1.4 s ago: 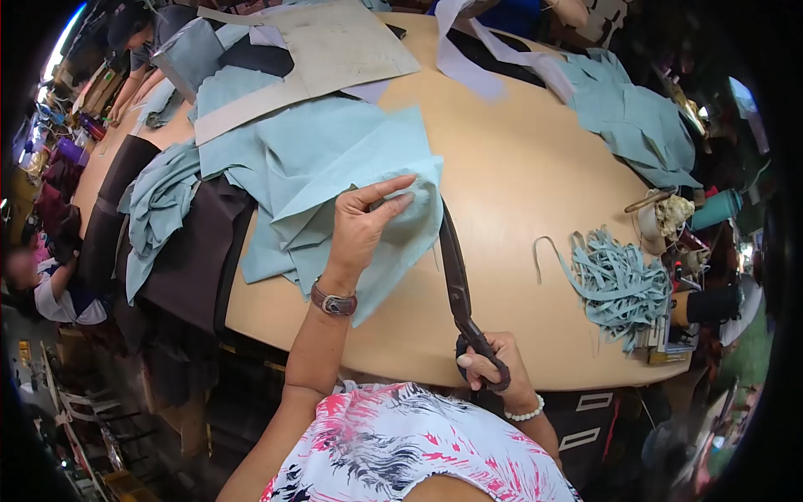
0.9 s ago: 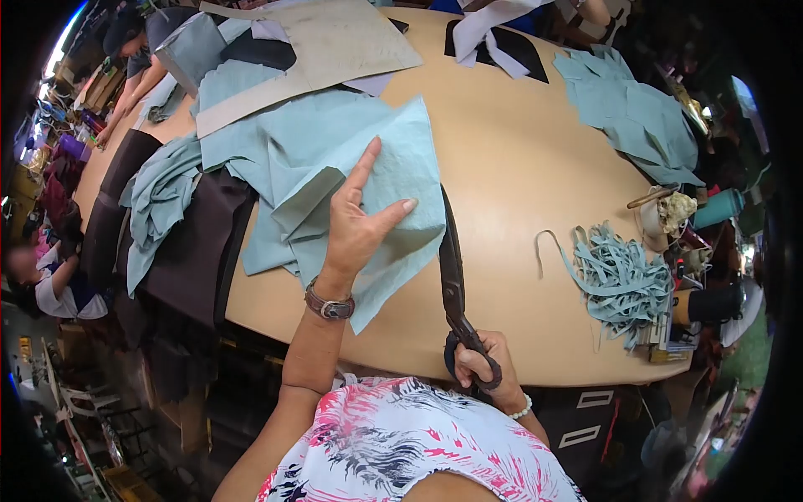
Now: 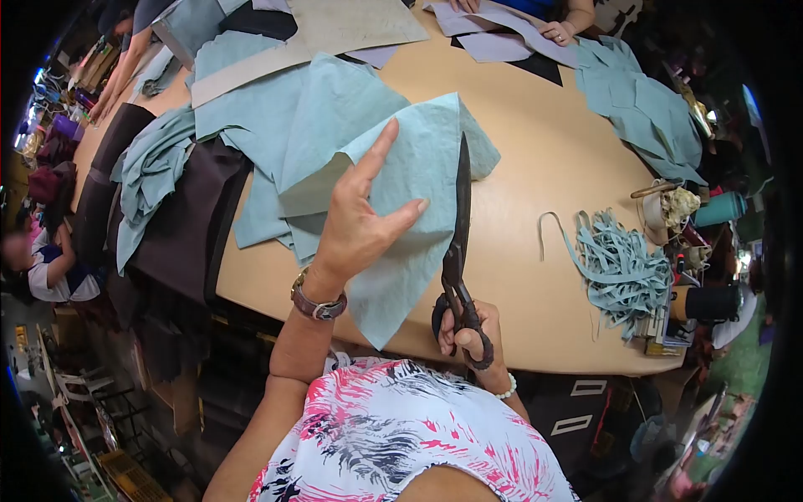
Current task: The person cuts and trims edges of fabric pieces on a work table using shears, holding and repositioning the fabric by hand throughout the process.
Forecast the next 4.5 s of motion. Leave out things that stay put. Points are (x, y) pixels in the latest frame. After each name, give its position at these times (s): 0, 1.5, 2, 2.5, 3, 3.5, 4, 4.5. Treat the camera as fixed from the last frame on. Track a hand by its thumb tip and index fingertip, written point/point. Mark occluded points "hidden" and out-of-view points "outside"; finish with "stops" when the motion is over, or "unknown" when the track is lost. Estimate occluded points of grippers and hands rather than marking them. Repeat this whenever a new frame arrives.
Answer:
light teal fabric piece: (383, 169) (391, 172) (397, 178) (398, 181) (401, 184) (401, 186) (404, 192) (406, 197)
left hand: (419, 205)/(392, 125) (423, 228)/(398, 133) (422, 238)/(400, 143) (422, 242)/(403, 146) (424, 243)/(405, 147) (421, 240)/(404, 147) (422, 255)/(407, 160) (421, 259)/(409, 167)
right hand: (449, 337)/(447, 330) (436, 329)/(441, 321) (438, 332)/(440, 320) (441, 327)/(441, 323) (436, 325)/(442, 328) (432, 325)/(441, 331) (443, 322)/(445, 324) (433, 318)/(444, 325)

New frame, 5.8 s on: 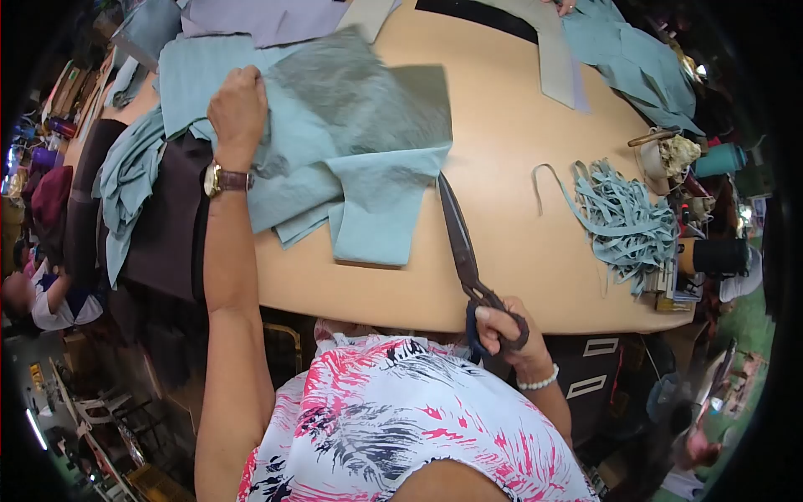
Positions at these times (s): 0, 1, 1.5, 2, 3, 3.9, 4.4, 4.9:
large black shears: (469, 274) (493, 284) (500, 292) (504, 286) (495, 280) (495, 287) (496, 294) (497, 296)
light teal fabric piece: (351, 144) (340, 169) (353, 167) (361, 177) (368, 187) stops
left hand: (258, 79)/(257, 76) (438, 222)/(438, 213) (460, 223)/(457, 216) (466, 241)/(467, 234) (470, 255)/(472, 246) (469, 260)/(473, 250) unknown
right hand: (478, 311)/(489, 331) (500, 316)/(509, 335) (501, 332)/(508, 342) (512, 332)/(511, 339) (511, 325)/(499, 335) (504, 329)/(498, 342) (495, 334)/(498, 345) (492, 337)/(498, 347)

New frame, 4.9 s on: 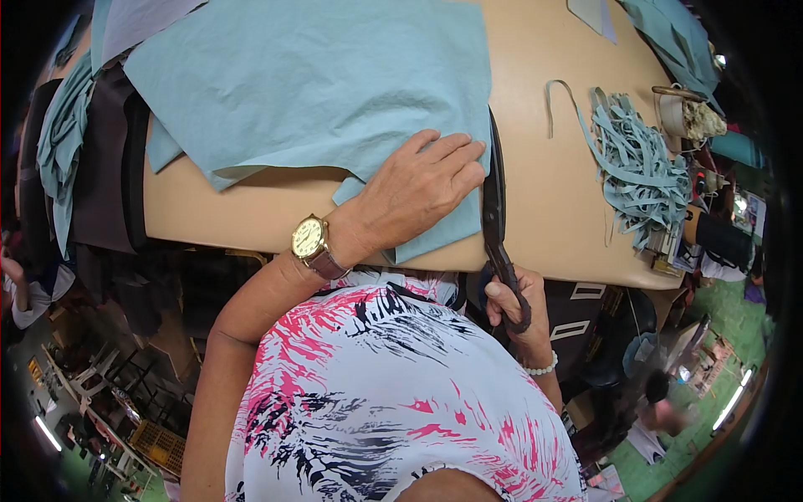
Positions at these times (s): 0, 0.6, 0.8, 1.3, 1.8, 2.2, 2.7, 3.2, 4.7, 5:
large black shears: (494, 231) (492, 206) (490, 208) (490, 211) (489, 215) (487, 213) (499, 216) (499, 221) (526, 205) (525, 196)
light teal fabric piece: (333, 88) (328, 95) (328, 99) (329, 100) (326, 99) (324, 97) (330, 95) (333, 97) (355, 89) (354, 100)
left hand: (463, 181)/(469, 171) (458, 200)/(463, 189) (458, 202)/(462, 191) (454, 203)/(456, 194) unknown
right hand: (486, 284)/(491, 294) (514, 266)/(496, 275) (514, 265)/(495, 277) (502, 265)/(499, 282) (493, 266)/(494, 279) (489, 264)/(489, 275) (485, 260)/(487, 273) (475, 260)/(479, 273) (502, 298)/(494, 282) (496, 288)/(491, 264)

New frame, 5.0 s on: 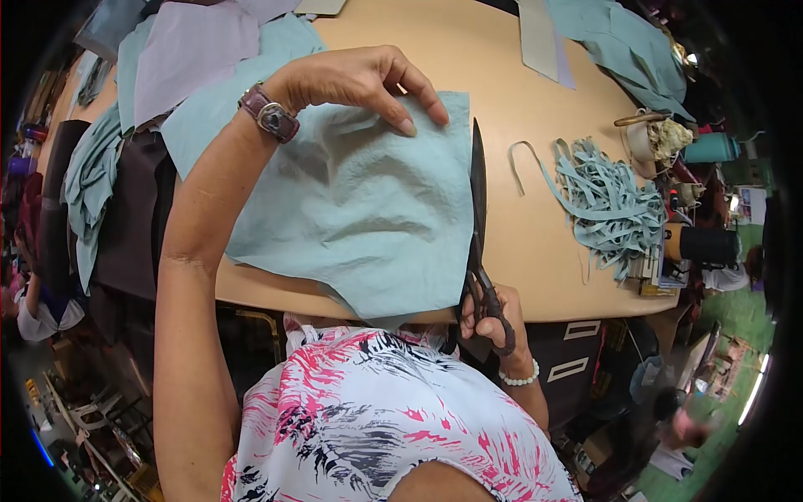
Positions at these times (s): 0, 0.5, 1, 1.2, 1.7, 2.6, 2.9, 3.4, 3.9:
large black shears: (476, 254) (475, 245) (482, 255) (483, 256) (491, 252) (491, 253) (502, 219) (380, 59) (365, 63)
light teal fabric piece: (345, 192) (349, 189) (354, 183) (361, 187) (364, 197) (370, 203) (352, 205) (302, 206) (313, 213)
thin teal fabric strip: hidden hidden hidden hidden hidden hidden (467, 185) (440, 169) (434, 164)
left hand: (413, 137)/(441, 125) (406, 143)/(443, 122) (406, 143)/(442, 120) (407, 143)/(442, 119) (411, 161)/(449, 139) (412, 168)/(451, 148) (382, 161)/(412, 139) (339, 181)/(360, 173) (339, 169)/(362, 164)
right hand: (468, 330)/(467, 312) (464, 324)/(467, 310) (455, 319)/(468, 318) (454, 321)/(468, 320) (454, 313)/(467, 307) (450, 307)/(467, 310) (468, 266)/(491, 277) (385, 104)/(407, 98) (455, 189)/(455, 152)

